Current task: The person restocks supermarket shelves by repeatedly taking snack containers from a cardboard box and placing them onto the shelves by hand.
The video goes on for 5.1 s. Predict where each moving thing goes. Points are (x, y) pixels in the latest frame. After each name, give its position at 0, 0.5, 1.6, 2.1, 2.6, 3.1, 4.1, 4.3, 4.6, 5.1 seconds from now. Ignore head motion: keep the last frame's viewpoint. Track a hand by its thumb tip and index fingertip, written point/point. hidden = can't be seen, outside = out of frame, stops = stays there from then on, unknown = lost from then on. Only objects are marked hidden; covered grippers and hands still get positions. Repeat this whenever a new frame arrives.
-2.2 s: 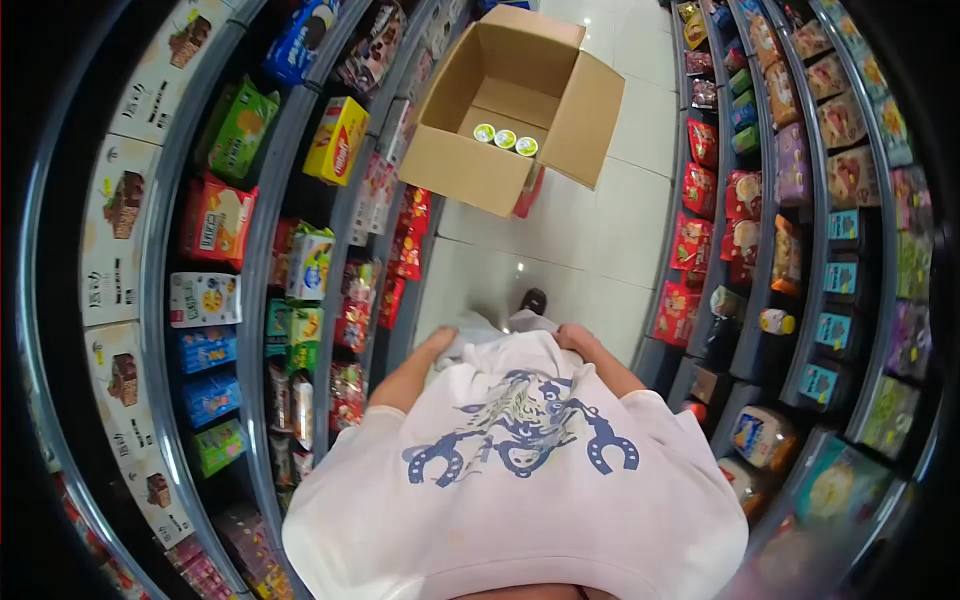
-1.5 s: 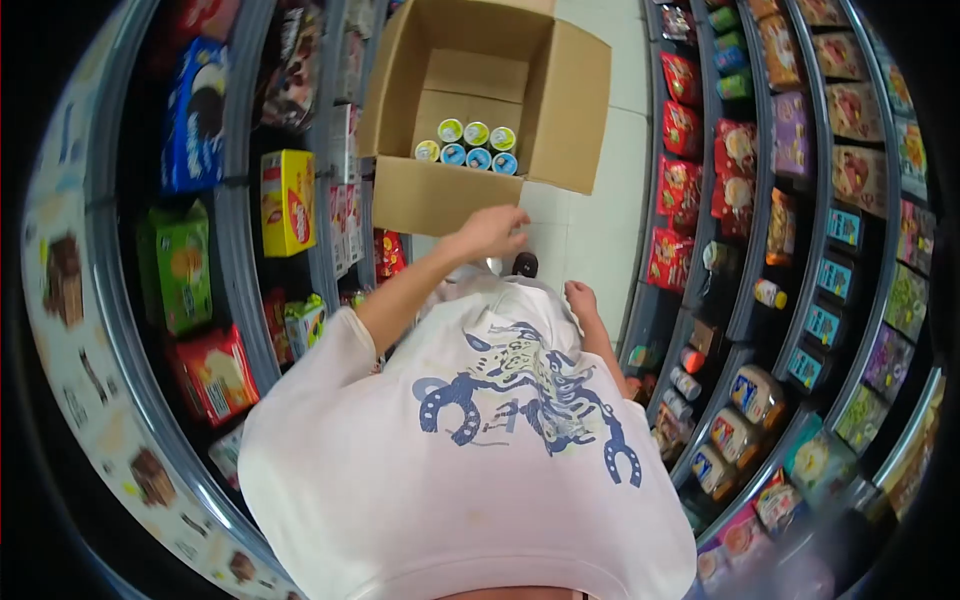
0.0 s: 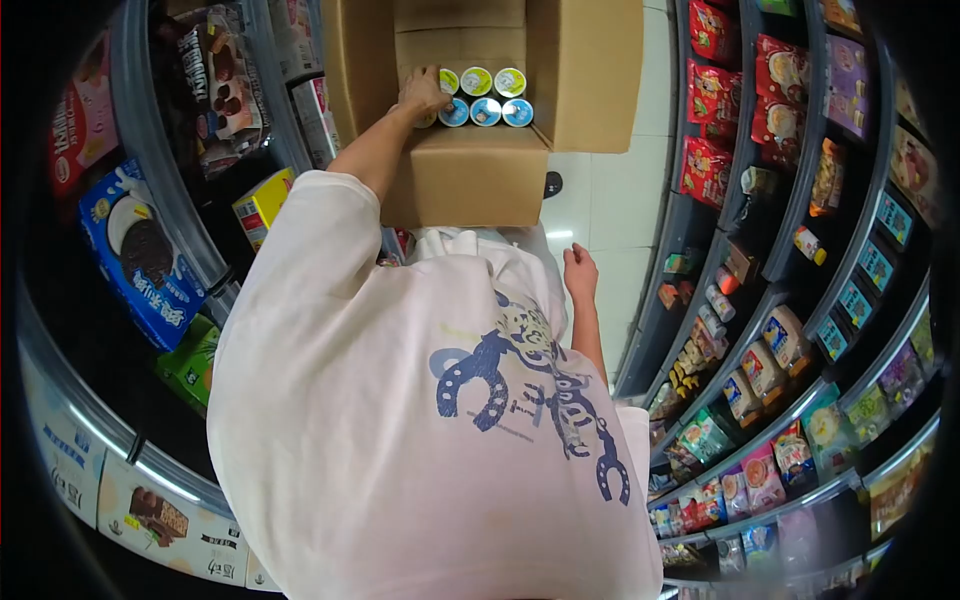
green-label biscuit stick jar: (447, 81) (446, 84) hidden hidden hidden (435, 84) (477, 78) (518, 117) (587, 210) (583, 295)
green-label biscuit stick jar: (475, 81) (475, 81) hidden hidden hidden hidden (649, 195) (676, 212) (670, 218) (624, 269)
left hand: (446, 99)/(437, 68) (443, 90)/(439, 68) (444, 85)/(434, 66) (437, 92)/(424, 63) (442, 92)/(433, 71) (440, 96)/(430, 69) (488, 83)/(449, 59) (531, 128)/(480, 96) (586, 222)/(549, 192) (580, 300)/(553, 279)
right hand: (568, 249)/(575, 244) (565, 188)/(567, 173) (447, 87)/(446, 77) (465, 88)/(463, 76) (466, 96)/(461, 86) (452, 93)/(464, 66) (670, 213)/(674, 184) (701, 224)/(700, 195) (701, 222)/(690, 202) (661, 251)/(625, 241)

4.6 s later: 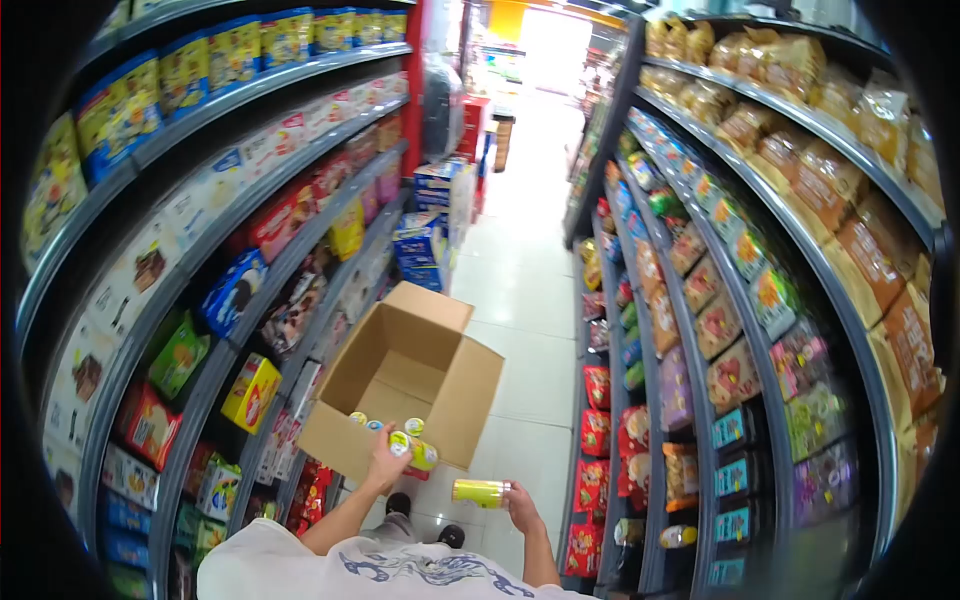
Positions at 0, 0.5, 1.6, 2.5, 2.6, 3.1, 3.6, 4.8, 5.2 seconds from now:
green-label biscuit stick jar: (411, 449) (400, 522) outside outside outside hidden hidden hidden hidden
green-label biscuit stick jar: (480, 492) (436, 517) outside outside outside hidden hidden hidden hidden
left hand: (408, 452)/(392, 425) (392, 517)/(379, 500) outside outside outside unknown
right hand: (504, 492)/(498, 483) (459, 493)/(439, 496) outside outside outside unknown

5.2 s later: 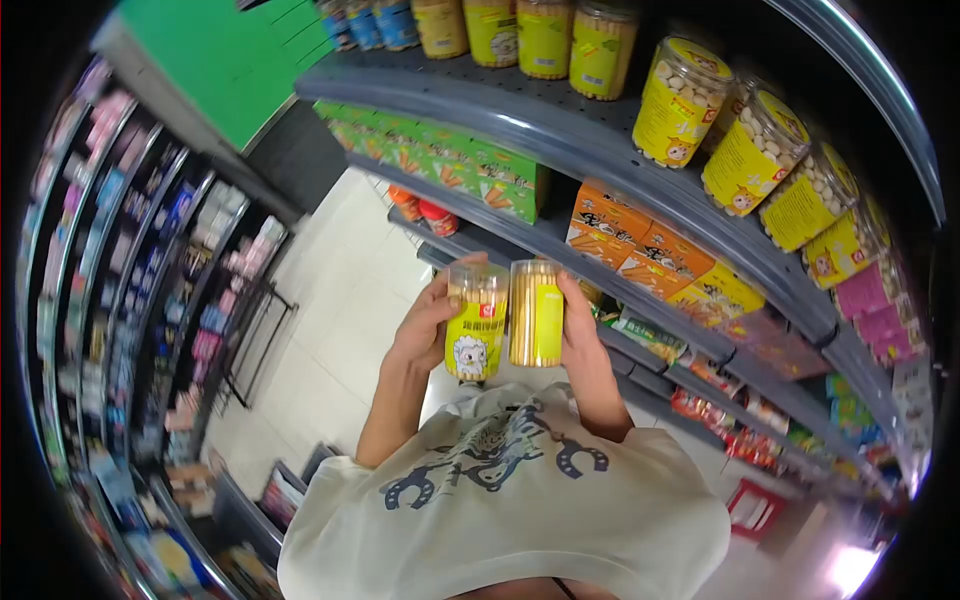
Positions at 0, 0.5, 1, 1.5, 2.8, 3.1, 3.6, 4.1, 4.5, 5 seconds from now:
green-label biscuit stick jar: (475, 321) (501, 94) (576, 69) (585, 65) stops
green-label biscuit stick jar: (535, 313) (546, 338) (589, 369) (593, 380) (520, 255) (471, 150) (491, 35) (509, 48) stops
left hand: (458, 299)/(481, 258) (476, 96)/(485, 14) (560, 56)/outside (586, 56)/outside (505, 285)/(513, 191) (451, 183)/(435, 88) (484, 38)/outside (514, 60)/outside (513, 62)/outside (472, 165)/(447, 131)
right hand: (562, 268)/(524, 273) (589, 316)/(562, 289) (632, 365)/(618, 326) (629, 370)/(615, 339) (518, 257)/(568, 214) (467, 236)/(540, 165) (517, 295)/(532, 265) (518, 312)/(525, 288) (540, 333)/(546, 310) (627, 405)/(629, 387)

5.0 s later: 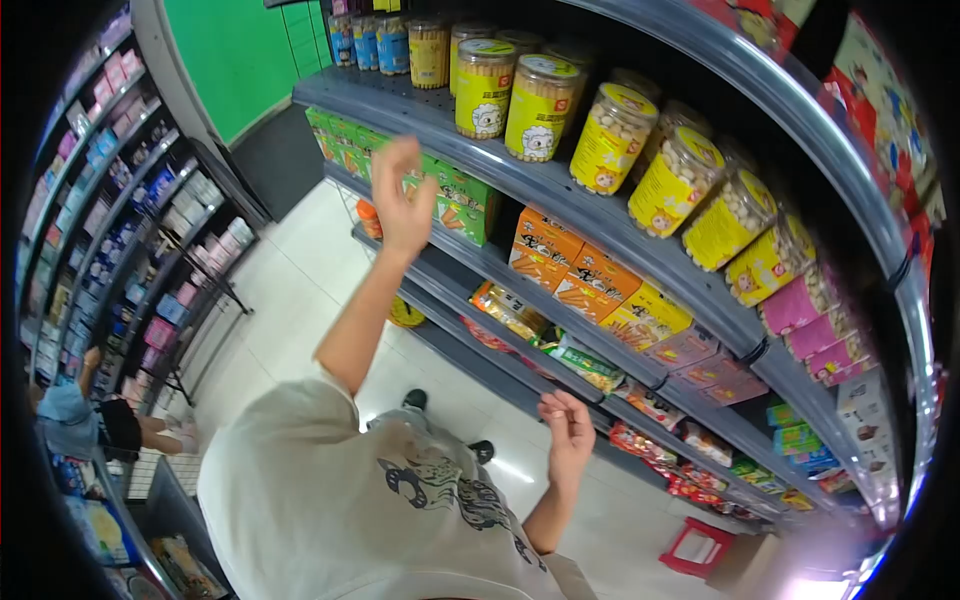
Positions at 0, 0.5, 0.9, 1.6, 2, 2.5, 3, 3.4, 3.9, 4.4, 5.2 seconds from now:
left hand: (432, 179)/(416, 146) (431, 375)/(431, 360) (351, 482)/(349, 483) (402, 483)/(402, 482) (505, 575)/(504, 573) (557, 574)/(559, 569) (610, 546)/(607, 545) (651, 579)/(649, 576) (651, 564)/(648, 561) (689, 561)/(686, 559) (760, 590)/(758, 590)
right hand: (554, 409)/(557, 394) (547, 474)/(549, 460) (397, 523)/(396, 509) outside/(455, 589) outside outside outside outside outside outside outside

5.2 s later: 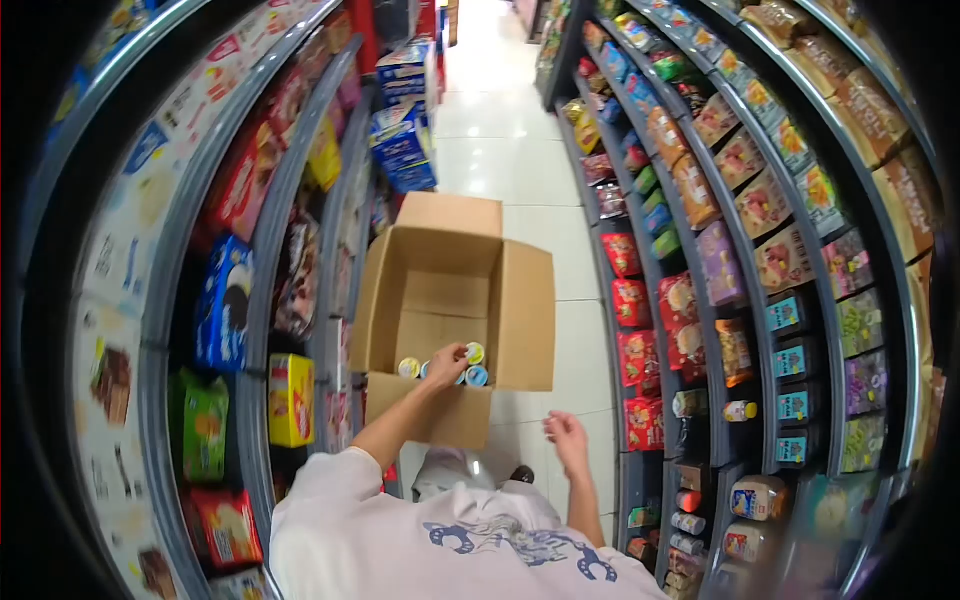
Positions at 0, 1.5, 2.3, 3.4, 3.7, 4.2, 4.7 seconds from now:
green-label biscuit stick jar: (474, 354) (497, 345) (536, 403) (545, 415) (582, 431) (599, 470) (597, 462)
yellow-label biscuit stick jar: (410, 367) (410, 367) (410, 365) (418, 336) (448, 381) (542, 442) (515, 538)
left hand: (466, 358)/(466, 349) (498, 353)/(493, 336) (418, 353)/(406, 355) (421, 344)/(406, 326) (441, 383)/(422, 361) (529, 443)/(518, 420) (504, 532)/(483, 521)
right hand: (551, 420)/(549, 415) (498, 369)/(511, 321) (524, 409)/(542, 383) (537, 410)/(564, 387) (574, 429)/(596, 405) (590, 470)/(605, 448) (594, 455)/(608, 438)

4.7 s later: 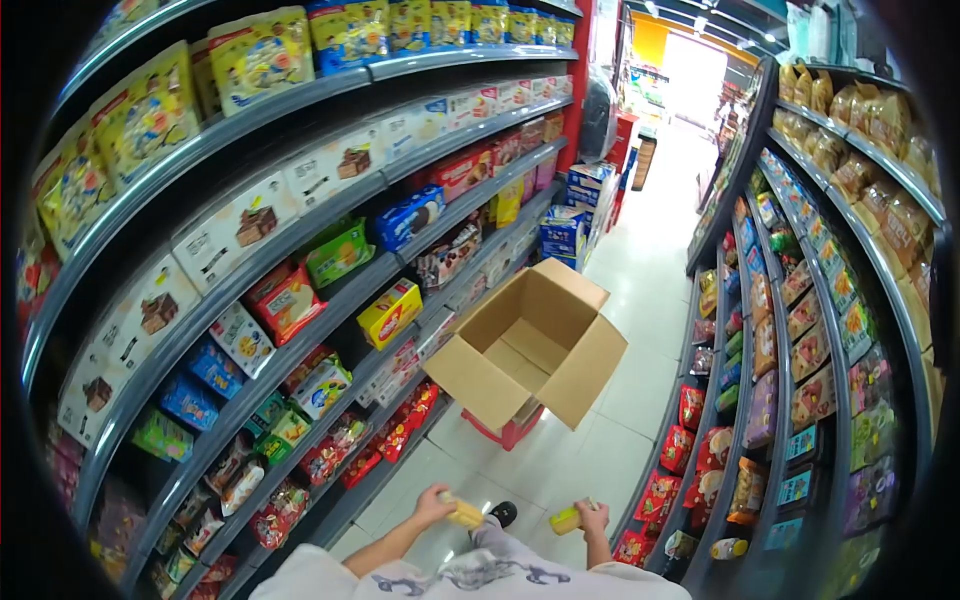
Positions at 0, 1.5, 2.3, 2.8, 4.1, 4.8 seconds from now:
green-label biscuit stick jar: (571, 517) (296, 572) outside outside hidden hidden
yellow-label biscuit stick jar: (461, 511) outside outside hidden hidden hidden
left hand: (455, 506)/(447, 487) outside outside unknown
right hand: (573, 506)/(594, 505) (286, 577)/(274, 556) outside unknown

